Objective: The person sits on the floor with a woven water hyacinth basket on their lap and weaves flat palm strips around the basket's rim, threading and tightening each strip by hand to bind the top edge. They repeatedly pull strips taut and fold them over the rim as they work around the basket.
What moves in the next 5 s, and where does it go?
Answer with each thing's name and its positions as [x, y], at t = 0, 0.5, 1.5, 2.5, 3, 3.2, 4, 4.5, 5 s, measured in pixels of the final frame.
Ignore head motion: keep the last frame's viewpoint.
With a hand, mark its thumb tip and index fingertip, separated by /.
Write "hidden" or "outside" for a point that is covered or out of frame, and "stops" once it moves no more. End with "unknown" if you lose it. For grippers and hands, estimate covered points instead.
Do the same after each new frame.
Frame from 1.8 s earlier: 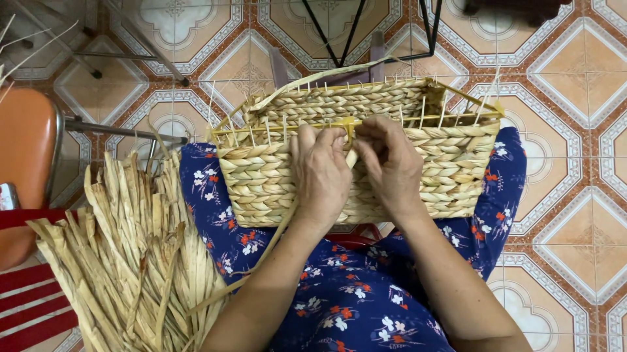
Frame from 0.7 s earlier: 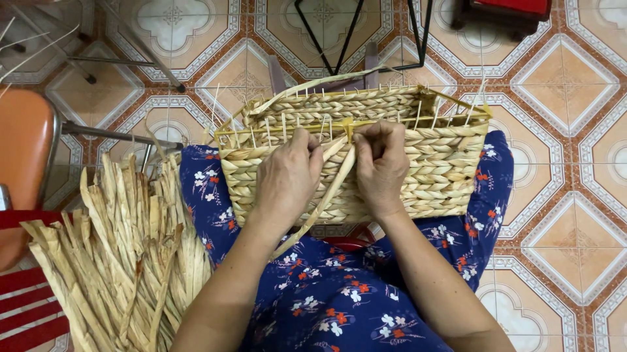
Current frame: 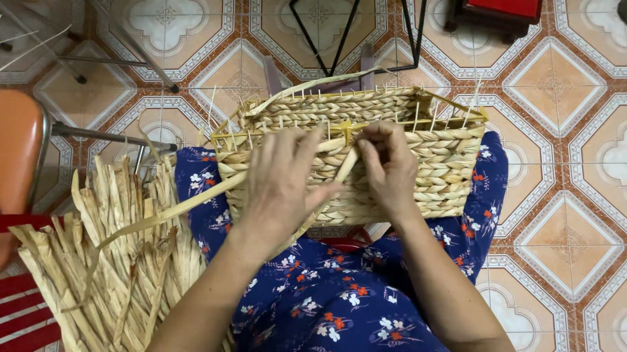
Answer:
long flat palm strip: [186, 205] [170, 215] [192, 213] [195, 244] [183, 74] [236, 52] [170, 187] [163, 187] [163, 203]
short flat palm strip: [328, 196] [199, 166] [248, 101] [232, 179] [213, 208] [209, 212] hidden hidden [226, 148]
left hand: [332, 176]/[313, 134] [307, 160]/[304, 145] [329, 139]/[325, 136] [315, 177]/[312, 150] [323, 151]/[314, 141] [323, 138]/[328, 134] [305, 184]/[308, 140] [282, 163]/[285, 146] [305, 159]/[294, 154]
right hand: [364, 141]/[372, 133] [336, 157]/[335, 133] [351, 136]/[356, 128] [366, 117]/[359, 115] [332, 142]/[337, 132] [341, 141]/[339, 134] [339, 126]/[331, 123] [307, 159]/[305, 139] [311, 145]/[312, 136]

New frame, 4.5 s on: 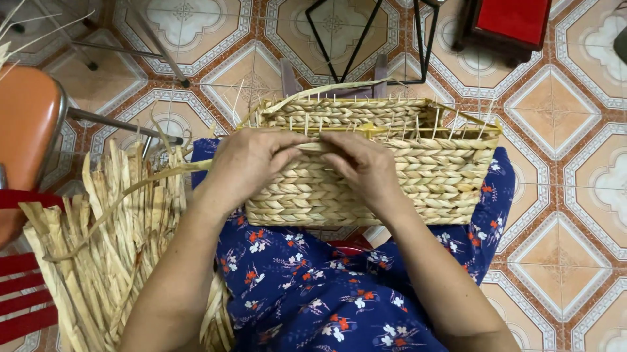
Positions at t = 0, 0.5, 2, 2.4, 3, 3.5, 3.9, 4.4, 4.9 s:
long flat palm strip: [181, 169] [183, 184] [174, 114] [277, 45] [173, 144] [171, 156] [143, 170] [156, 191] [162, 214]
short flat palm strip: hidden [246, 136] hidden [223, 131] [284, 156] [278, 145] [272, 134] [303, 102] [266, 143]
left hand: [300, 155]/[303, 139] [325, 152]/[314, 146] [302, 153]/[290, 139] [304, 135]/[309, 127] [266, 152]/[267, 132] [289, 166]/[282, 148] [277, 145]/[267, 135] [295, 142]/[297, 138] [252, 148]/[252, 138]
right hand: [324, 154]/[324, 134] [328, 141]/[330, 131] [306, 145]/[307, 136] [324, 134]/[325, 132] [315, 137]/[312, 133] [327, 129]/[319, 130] [293, 143]/[294, 130] [311, 134]/[309, 123] [299, 136]/[299, 131]

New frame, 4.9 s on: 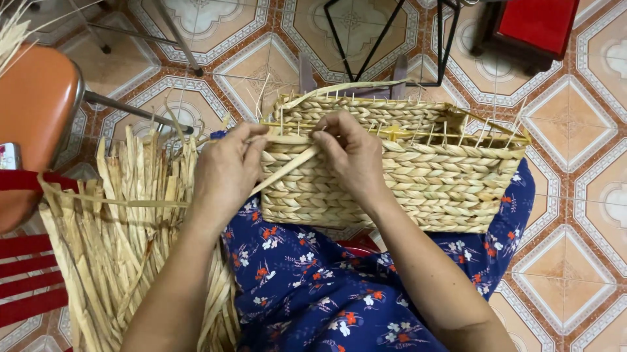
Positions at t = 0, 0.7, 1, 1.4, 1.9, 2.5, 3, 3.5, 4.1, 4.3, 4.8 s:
long flat palm strip: [176, 204] [149, 108] [259, 58] [214, 133] [206, 143] [247, 148] [146, 156] [213, 171] [161, 187] stops
short flat palm strip: [284, 140] [295, 150] [299, 154] [300, 159] [297, 158] [271, 112] [254, 125] [266, 137] stops
left hand: [271, 144]/[270, 134] [287, 149]/[273, 135] [298, 138]/[292, 134] [297, 151]/[293, 138] [290, 167]/[275, 128] [255, 122]/[266, 107] [281, 154]/[279, 145] [277, 141]/[274, 143] [161, 174]/[146, 171] [156, 172]/[147, 173] [80, 141]/[94, 134]
right hand: [318, 135]/[319, 131] [303, 143]/[306, 134] [315, 133]/[317, 126] [305, 138]/[303, 128] [307, 137]/[306, 132] [289, 138]/[291, 126] [284, 134]/[284, 127] [292, 133]/[294, 130] [327, 162]/[321, 154] [332, 166]/[327, 157] [334, 167]/[328, 160]

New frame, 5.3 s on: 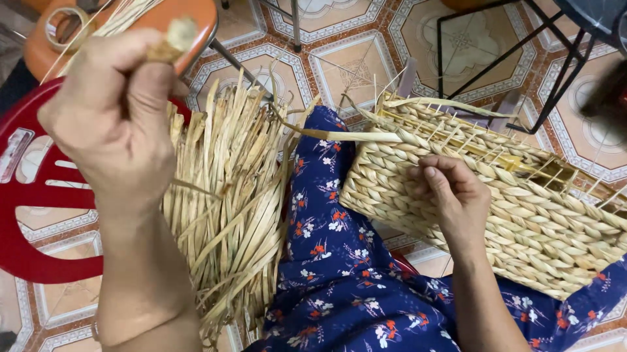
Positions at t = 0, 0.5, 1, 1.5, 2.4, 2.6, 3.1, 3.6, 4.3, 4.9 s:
long flat palm strip: [328, 135] [328, 135] [377, 139] [306, 123] [371, 90] [346, 80] [352, 86] [350, 141] [354, 158] [354, 158]
thin tapered palm strip: [176, 108] [303, 126] [257, 147] [257, 124] [237, 95] [248, 91] [255, 116] [292, 109] [295, 127] [421, 159]
left hand: [155, 78]/[164, 63] [307, 131]/[310, 113] [387, 128]/[386, 120] [392, 137]/[385, 125] [384, 118]/[369, 99] [375, 142]/[375, 110] [364, 115]/[373, 114] [368, 121]/[375, 111] [346, 107]/[354, 112] [344, 106]/[353, 92]
right hand: [431, 170]/[425, 162] [429, 158]/[427, 147] [408, 146]/[418, 144] [402, 147]/[407, 139] [388, 125]/[393, 112] [388, 123]/[399, 108] [398, 149]/[387, 116] [387, 150]/[385, 127] [482, 177]/[473, 166] [491, 222]/[486, 213]

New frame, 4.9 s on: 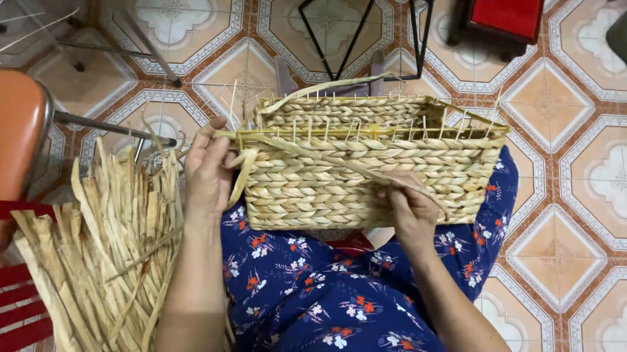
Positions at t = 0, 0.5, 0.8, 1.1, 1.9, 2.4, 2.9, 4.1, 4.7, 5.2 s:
woven water hyacinth basket: [370, 164] [378, 164] [379, 165] [370, 165] [354, 167] [359, 167] [372, 158] [413, 193] [396, 193] [383, 189]
long flat palm strip: [240, 181] [240, 181] [240, 181] [240, 181] [240, 181] [142, 226] [114, 191] [404, 226] [432, 200] [462, 168]
thin tapered palm strip: [313, 156] [225, 135] [200, 143] [193, 145] [165, 161] [136, 159] [106, 166] [389, 241] [341, 207] [300, 177]
left hand: [219, 140]/[221, 123] [224, 145]/[225, 144] [165, 134]/[172, 138] [135, 138]/[154, 132] [120, 167]/[151, 165] [242, 172]/[232, 138] [244, 144]/[245, 142] [350, 193]/[325, 150] [435, 213]/[423, 198] [466, 185]/[462, 168]
right hand: [393, 187]/[385, 181] [398, 186]/[384, 182] [398, 188]/[385, 184] [377, 180]/[370, 169] [248, 138]/[238, 126] [238, 133]/[231, 118] [228, 144]/[233, 132] [493, 182]/[493, 173] [476, 196]/[488, 175] [483, 185]/[489, 170]

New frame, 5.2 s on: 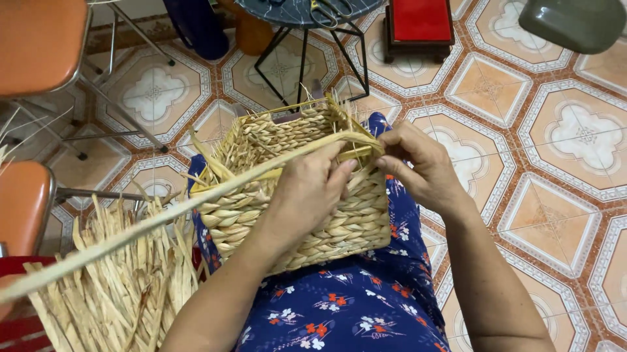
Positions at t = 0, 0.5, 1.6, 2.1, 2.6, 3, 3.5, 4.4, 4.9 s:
long flat palm strip: [353, 154] hidden [197, 236] [269, 174] [206, 201] [201, 218] [236, 189] [344, 198] [335, 206]
thin tapered palm strip: [206, 198] [265, 245] hidden [359, 193] [310, 216] [312, 209] [323, 184] [184, 166] [290, 267]
left hand: [353, 166]/[355, 154] [358, 206]/[373, 187] [320, 179]/[315, 159] [353, 196]/[360, 185] [305, 182]/[304, 175] [297, 186]/[297, 174] [315, 197]/[311, 170] [343, 224]/[331, 216] [339, 190]/[339, 174]
right hand: [378, 163]/[379, 149] [374, 170]/[362, 159] [355, 170]/[357, 159] [365, 160]/[361, 155] [352, 167]/[349, 156] [356, 154]/[358, 150] [371, 163]/[363, 156] [345, 183]/[338, 161] [365, 79]/[354, 74]

